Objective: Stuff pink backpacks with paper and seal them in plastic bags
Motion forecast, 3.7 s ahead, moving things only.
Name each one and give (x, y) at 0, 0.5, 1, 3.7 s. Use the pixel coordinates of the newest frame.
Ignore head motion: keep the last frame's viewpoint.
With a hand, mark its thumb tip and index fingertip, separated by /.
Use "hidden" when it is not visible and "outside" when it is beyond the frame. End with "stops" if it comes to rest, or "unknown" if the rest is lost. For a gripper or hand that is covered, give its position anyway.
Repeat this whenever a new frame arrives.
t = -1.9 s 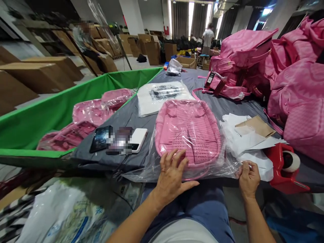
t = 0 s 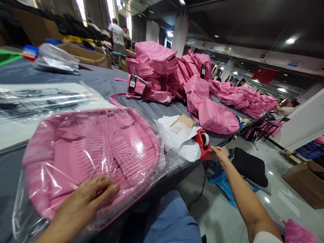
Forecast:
pink backpack in clear plastic bag: hidden (96, 156) (88, 162) (98, 160)
right hand: (210, 144)/(211, 150) (214, 153)/(215, 160) (146, 181)/(159, 175) (191, 157)/(196, 166)

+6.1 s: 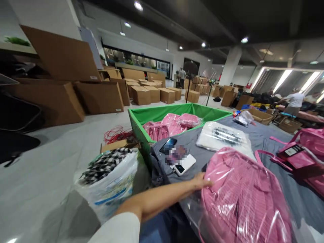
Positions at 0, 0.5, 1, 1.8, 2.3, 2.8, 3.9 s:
pink backpack in clear plastic bag: hidden (253, 172) (175, 122) stops
pink backpack: (305, 162) (305, 162) (305, 162) (305, 162) (305, 162) (305, 162) (312, 180)
white stuffing paper: (269, 218) (269, 218) (269, 218) (269, 218) outside outside outside

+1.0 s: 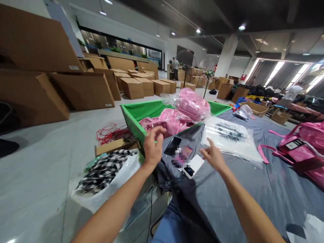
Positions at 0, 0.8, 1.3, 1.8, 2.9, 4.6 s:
pink backpack: (301, 157) (301, 157) (301, 157) (301, 157) (307, 169) (228, 220)
white stuffing paper: (309, 231) (309, 231) outside outside outside outside
left hand: (162, 134)/(164, 130) (214, 170)/(218, 164) (223, 190)/(226, 189) unknown
right hand: (199, 152)/(204, 141) (237, 226)/(232, 226) outside outside (311, 177)/(312, 177) outside

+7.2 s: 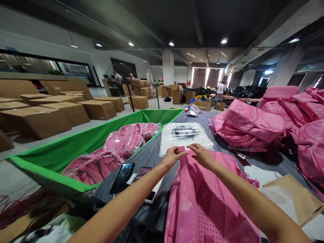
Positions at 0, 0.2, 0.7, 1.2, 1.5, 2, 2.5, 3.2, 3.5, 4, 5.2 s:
pink backpack: (210, 199) (209, 196) (209, 186) (208, 207) (207, 207) (216, 205) (211, 210) (209, 198) (208, 219) (205, 217) (209, 205)
left hand: (187, 152)/(181, 150) (184, 151)/(180, 150) (191, 144)/(189, 150) (196, 151)/(195, 148) (213, 159)/(215, 157) (241, 166)/(244, 168) outside (202, 158)/(202, 150) (198, 168)/(200, 160) (200, 161)/(200, 161) (216, 176)/(216, 164)
right hand: (193, 157)/(186, 152) (183, 150)/(180, 150) unknown

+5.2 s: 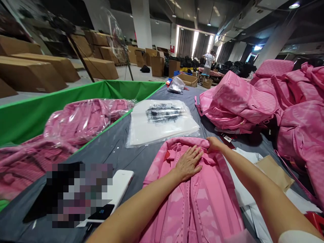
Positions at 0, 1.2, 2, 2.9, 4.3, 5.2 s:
pink backpack: (192, 196) (190, 192) (186, 194) (188, 182) (186, 192) (187, 215)
left hand: (202, 165)/(202, 151) (198, 154)/(200, 145) (204, 189)/(209, 180) (192, 196)/(194, 196) (183, 231)/(183, 213) (194, 190)/(191, 172)
right hand: (208, 152)/(206, 144) (167, 139)/(169, 136) (184, 177)/(181, 167) outside/(185, 239) (183, 189)/(177, 182) (197, 173)/(194, 163)

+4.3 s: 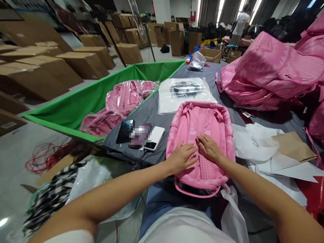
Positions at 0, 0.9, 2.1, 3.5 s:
pink backpack: (200, 144) (200, 159) (201, 134) (202, 169)
clear plastic bag: hidden hidden (187, 92) (163, 135)
left hand: (197, 161)/(197, 154) (207, 140)/(205, 131) (207, 142)/(207, 125) (177, 156)/(159, 144)
right hand: (199, 142)/(194, 137) (210, 134)/(208, 128) (191, 87)/(190, 91) (184, 119)/(185, 123)

